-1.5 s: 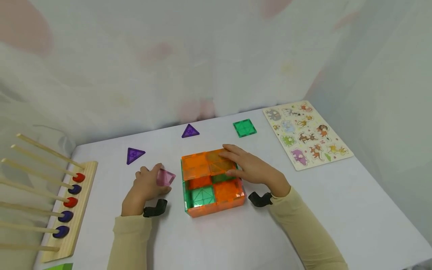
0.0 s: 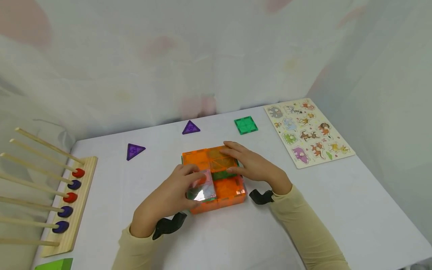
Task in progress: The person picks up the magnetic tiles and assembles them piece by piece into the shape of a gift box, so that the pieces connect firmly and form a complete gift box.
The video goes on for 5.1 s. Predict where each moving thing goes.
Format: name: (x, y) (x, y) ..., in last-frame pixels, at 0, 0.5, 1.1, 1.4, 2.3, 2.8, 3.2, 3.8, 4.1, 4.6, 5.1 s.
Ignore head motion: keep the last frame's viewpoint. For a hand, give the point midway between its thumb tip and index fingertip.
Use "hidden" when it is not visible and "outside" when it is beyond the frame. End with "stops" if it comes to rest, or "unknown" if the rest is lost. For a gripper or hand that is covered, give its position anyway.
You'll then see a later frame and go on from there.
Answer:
green square magnetic tile: (246, 125) (246, 125) (246, 125) (246, 125) (246, 139) (246, 147) (246, 147) (239, 160) (231, 180) (229, 182) (228, 183)
left hand: (198, 191) (199, 192) (197, 192) (187, 181) (178, 154) stops

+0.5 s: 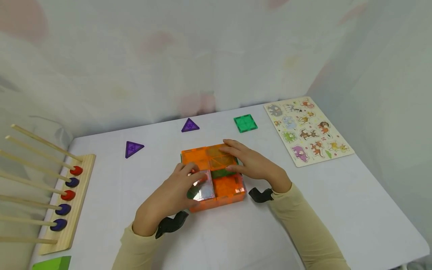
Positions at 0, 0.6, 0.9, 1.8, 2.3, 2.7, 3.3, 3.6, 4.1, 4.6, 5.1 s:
green square magnetic tile: (245, 123) (245, 123) (245, 123) (246, 138) (246, 145) (245, 145) (239, 159) (230, 178) (229, 181) stops
left hand: (199, 191) (197, 191) (186, 179) (178, 153) stops

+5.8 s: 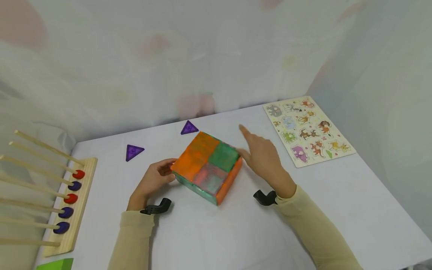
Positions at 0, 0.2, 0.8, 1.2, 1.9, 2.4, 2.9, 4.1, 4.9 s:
pink square magnetic tile: (210, 179) (222, 174) (230, 168) stops
green square magnetic tile: (224, 157) (227, 150) (224, 145) stops
purple triangle magnetic tile: (189, 128) (189, 128) (189, 128) (189, 128) (187, 131) (163, 161) (167, 161) (165, 155) (205, 160)
orange and green magnetic tile box: (207, 167) (212, 166) (216, 164) stops
left hand: (174, 169) (176, 182) (182, 184) (175, 151) (183, 143) (162, 161) (158, 161) (159, 150) (198, 164)
right hand: (231, 146) (231, 147) (229, 144) (230, 146) (229, 148) (229, 150) (228, 150) (228, 150) (218, 161)

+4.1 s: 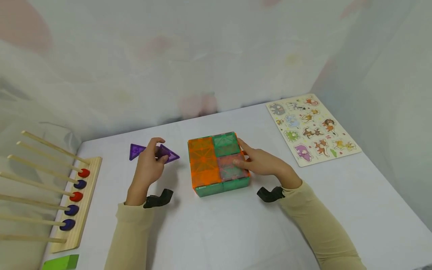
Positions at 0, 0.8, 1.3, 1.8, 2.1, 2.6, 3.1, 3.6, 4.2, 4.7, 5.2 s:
purple triangle magnetic tile: (167, 154) (205, 160) (216, 154) (224, 152) (228, 149) stops
purple triangle magnetic tile: (136, 151) (136, 151) (136, 151) (136, 151) (136, 151) (136, 151) (136, 151) (139, 151) (150, 154) (161, 145) (193, 150)
left hand: (161, 149) (198, 163) (208, 157) (213, 154) (218, 151) (214, 148) (129, 142) (133, 149) (145, 151) (156, 143) (188, 151)
right hand: (229, 149) (218, 161) (222, 157) (230, 149) stops

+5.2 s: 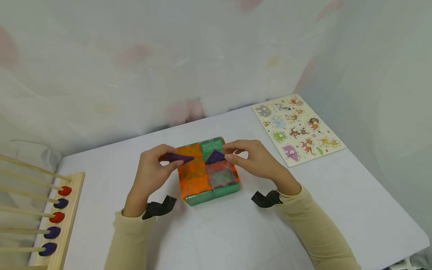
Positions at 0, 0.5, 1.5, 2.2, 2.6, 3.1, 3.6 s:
orange square magnetic tile: (190, 152) (190, 152) (190, 152) (191, 152) (189, 143) (189, 132) (187, 131)
pink square magnetic tile: (221, 174) (221, 174) (221, 174) (221, 173) (219, 160) (217, 148) (217, 144)
green square magnetic tile: (213, 148) (213, 148) (213, 148) (214, 147) (211, 137) (211, 128) (209, 125)
purple triangle magnetic tile: (215, 157) (216, 157) (216, 157) (216, 157) (214, 145) (213, 134) (211, 131)
purple triangle magnetic tile: (180, 158) (191, 161) (194, 161) (192, 162) (190, 150) (190, 139) (188, 136)
orange and green magnetic tile box: (207, 171) (207, 171) (207, 171) (207, 169) (205, 158) (203, 148) (203, 145)
left hand: (175, 160) (186, 162) (189, 161) (181, 176) (178, 163) (180, 178) (179, 168)
right hand: (220, 154) (221, 154) (221, 156) (225, 168) (223, 158) (225, 169) (221, 162)

